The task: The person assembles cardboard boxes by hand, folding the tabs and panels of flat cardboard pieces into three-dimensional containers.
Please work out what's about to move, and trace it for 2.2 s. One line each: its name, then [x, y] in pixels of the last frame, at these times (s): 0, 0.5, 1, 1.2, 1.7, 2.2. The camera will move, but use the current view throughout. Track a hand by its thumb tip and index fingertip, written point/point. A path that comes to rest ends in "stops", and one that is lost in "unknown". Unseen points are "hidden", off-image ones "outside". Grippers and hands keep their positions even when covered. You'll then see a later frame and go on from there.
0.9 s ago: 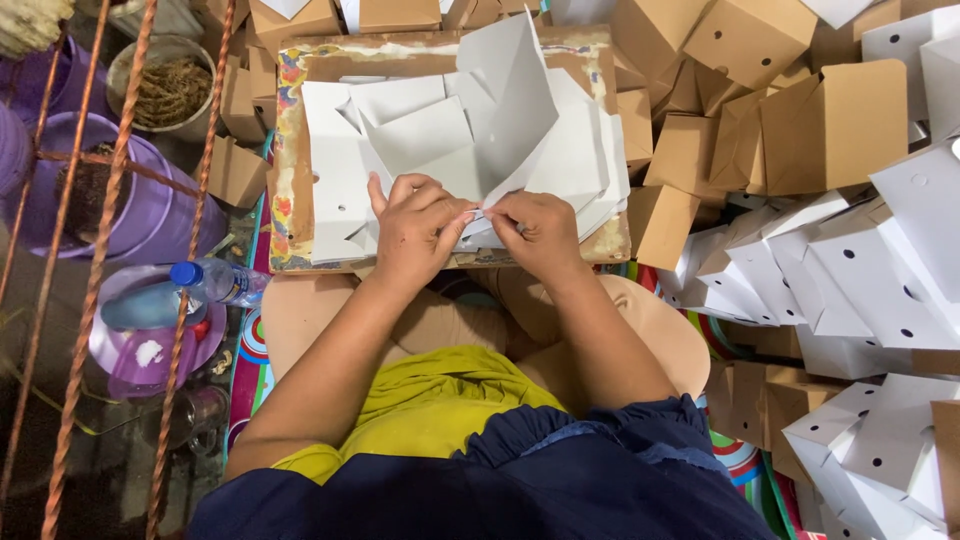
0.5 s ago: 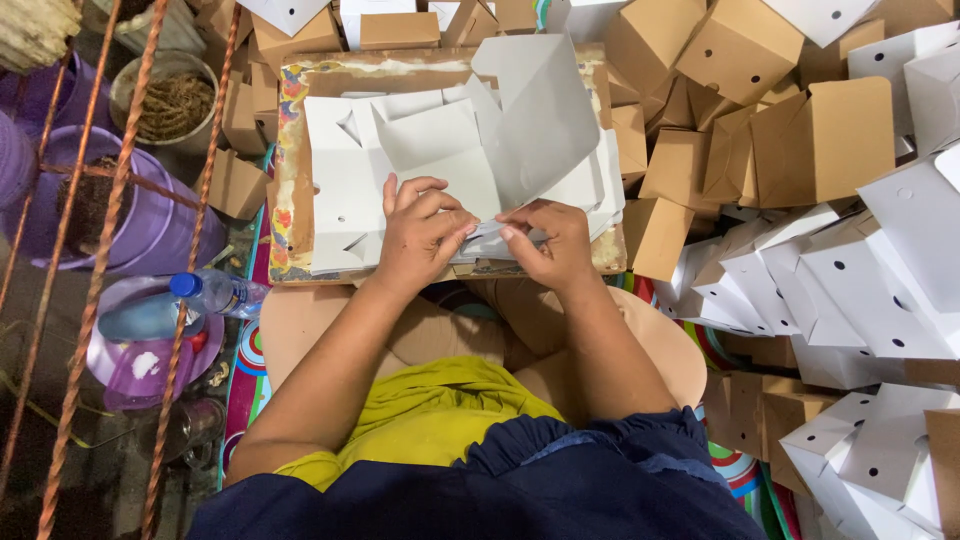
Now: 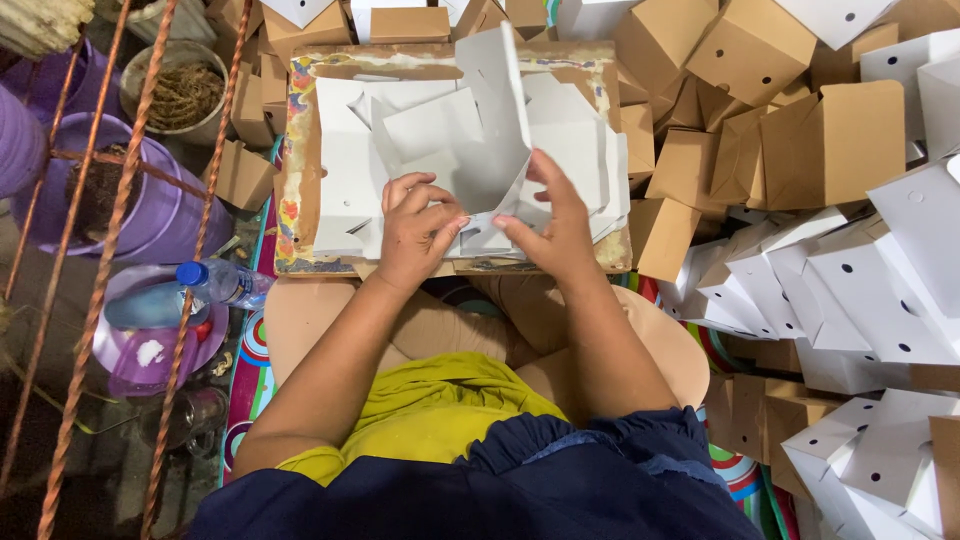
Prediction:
white cardboard box, partly folded: [468, 141] [512, 144] [488, 149] [489, 148] [552, 173] [542, 184]
left hand: [468, 215]/[463, 219] [494, 206]/[489, 209] [484, 206]/[484, 220] [488, 205]/[480, 225] [505, 221]/[487, 222] [515, 213]/[498, 217]
right hand: [494, 217]/[532, 148] [503, 206]/[538, 159] [503, 214]/[560, 128] [510, 197]/[564, 130] [558, 235]/[600, 145] [532, 208]/[551, 186]

